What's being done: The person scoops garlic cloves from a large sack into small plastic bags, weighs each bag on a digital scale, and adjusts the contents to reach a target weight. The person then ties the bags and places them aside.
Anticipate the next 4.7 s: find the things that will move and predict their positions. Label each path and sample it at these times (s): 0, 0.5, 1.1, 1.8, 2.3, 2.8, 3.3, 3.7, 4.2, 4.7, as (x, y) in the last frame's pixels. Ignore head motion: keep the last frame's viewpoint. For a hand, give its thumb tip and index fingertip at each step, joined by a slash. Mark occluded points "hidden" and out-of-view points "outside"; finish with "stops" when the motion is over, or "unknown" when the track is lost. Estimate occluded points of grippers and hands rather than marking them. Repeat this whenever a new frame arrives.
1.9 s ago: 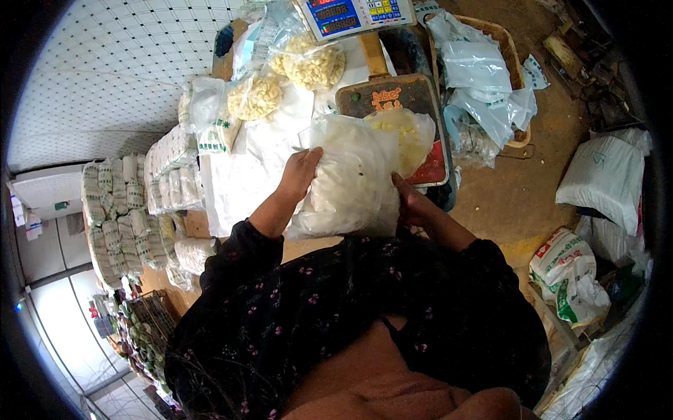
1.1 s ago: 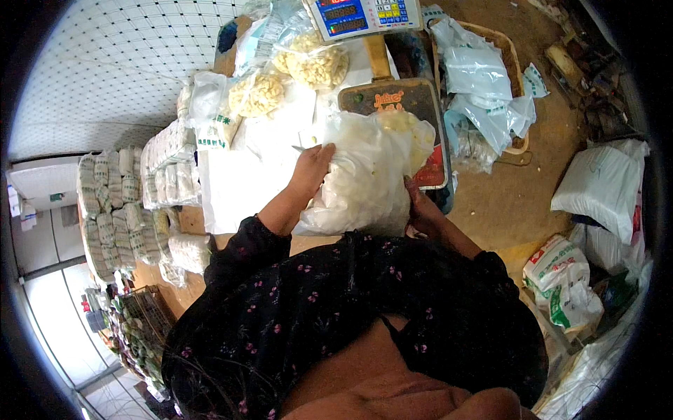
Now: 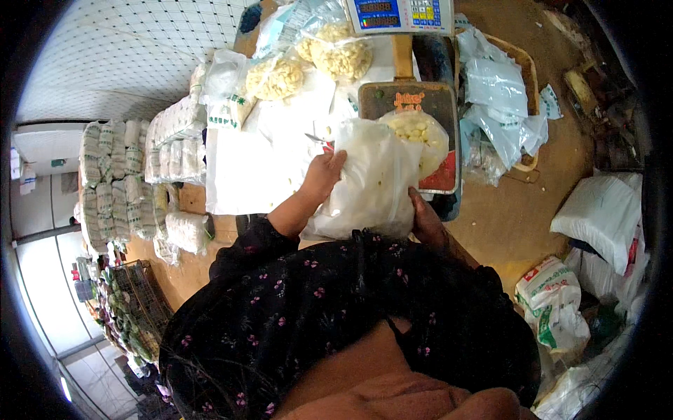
white garlic sack with green print: (366, 181) (367, 184) (366, 185) (336, 177) (279, 164) (274, 173) (275, 166) stops
open clear bag of garlic cloves: (422, 139) (422, 139) (422, 139) (422, 139) (422, 139) (422, 139) (420, 145) (422, 146) (415, 146) (401, 144)
left hand: (343, 157)/(346, 166) (344, 160)/(348, 171) (340, 169)/(341, 181) (304, 184)/(309, 182) (254, 176)/(264, 167) (258, 184)/(261, 178) (244, 162)/(247, 154) (397, 144)/(385, 163) (364, 134)/(369, 136) (361, 114)/(356, 118)
right hand: (410, 193)/(400, 190) (411, 193)/(397, 194) (402, 199)/(393, 196) (361, 210)/(367, 190) (297, 181)/(291, 164) (300, 188)/(303, 169) (397, 160)/(399, 156) (440, 155)/(443, 134) (459, 142)/(472, 120) (406, 129)/(402, 120)

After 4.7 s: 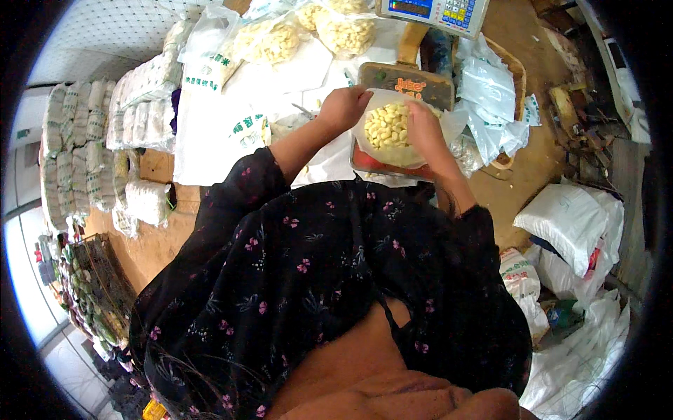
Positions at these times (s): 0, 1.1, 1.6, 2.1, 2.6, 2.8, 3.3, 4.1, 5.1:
open clear bag of garlic cloves: (395, 128) (401, 132) (406, 133) (410, 133) (402, 132) (399, 130) (402, 128) (409, 138) (433, 150)
left hand: (370, 95)/(361, 98) (371, 92)/(369, 102) (373, 103)/(366, 96) (386, 124)/(387, 104) (318, 148)/(318, 141) (305, 150)/(306, 145) (207, 115)/(211, 110) (190, 65)/(191, 75) (190, 58)/(186, 78)
right hand: (410, 117)/(406, 107) (417, 120)/(413, 112) (436, 132)/(436, 130) (417, 149)/(415, 136) (426, 138)/(425, 131) (406, 137)/(410, 131) (402, 135)/(404, 127) (435, 148)/(432, 146) (451, 128)/(457, 127)

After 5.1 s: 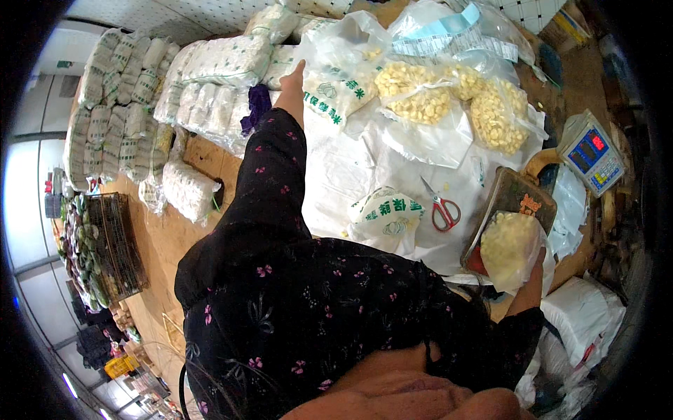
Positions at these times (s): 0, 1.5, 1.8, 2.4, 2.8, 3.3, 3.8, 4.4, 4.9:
open clear bag of garlic cloves: (512, 249) (508, 240) (501, 236) (521, 257) (511, 246) (520, 255) (519, 255) (504, 237) (505, 236)
nearly empty clear plastic bag: (339, 44) (447, 162) (498, 214) (470, 192) stops
handful of garlic cloves: hidden hidden hidden (528, 265) (523, 263) (517, 262) (511, 261) hidden hidden
left hand: (305, 60)/(287, 81) (439, 150)/(427, 127) (513, 259)/(539, 250) (515, 242)/(516, 240) (526, 245)/(530, 242) (527, 246)/(531, 243) (523, 242)/(534, 236) (482, 198)/(495, 184) (376, 149)/(356, 148)
right hand: (538, 241)/(542, 241) (526, 239)/(528, 235) (527, 227)/(529, 225) (542, 264)/(540, 253) (514, 221)/(518, 216) (517, 241)/(513, 236) (514, 251)/(512, 244) (537, 216)/(532, 205) (537, 212)/(532, 202)

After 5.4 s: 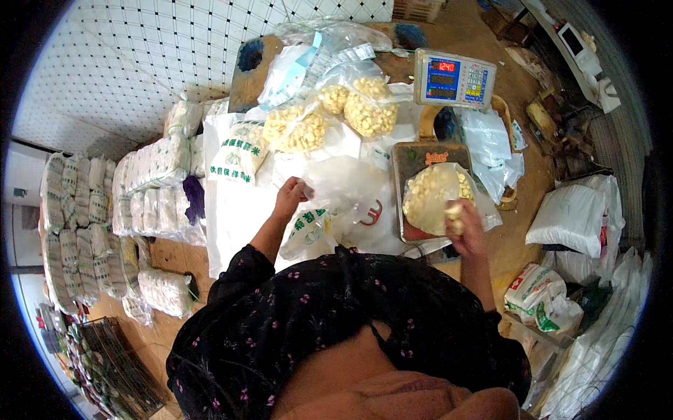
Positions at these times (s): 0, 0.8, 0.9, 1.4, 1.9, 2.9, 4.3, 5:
nearly empty clear plastic bag: (345, 184) (351, 179) (341, 173) (338, 169) (374, 184) stops
handful of garlic cloves: (454, 217) (350, 192) (358, 190) (363, 187) (368, 184) stops
left hand: (303, 183)/(306, 187) (334, 188)/(325, 191) (324, 174)/(321, 178) (310, 168)/(312, 160) (374, 197)/(381, 171) (428, 205)/(439, 193) (421, 215)/(434, 200) (428, 209)/(439, 194)
right hand: (460, 209)/(454, 205) (340, 182)/(338, 187) (348, 176)/(345, 182) (352, 184)/(350, 175) (470, 208)/(470, 203) (438, 193)/(436, 190) (432, 205)/(430, 204) (465, 203)/(462, 201)

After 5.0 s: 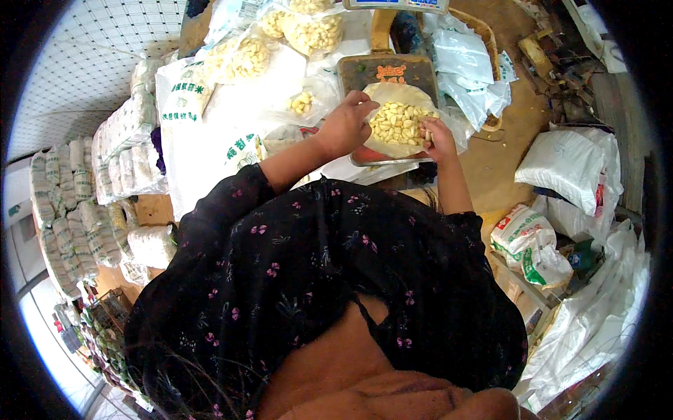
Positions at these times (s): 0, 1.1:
left hand: (363, 123)/(377, 106) (377, 137)/(390, 120)

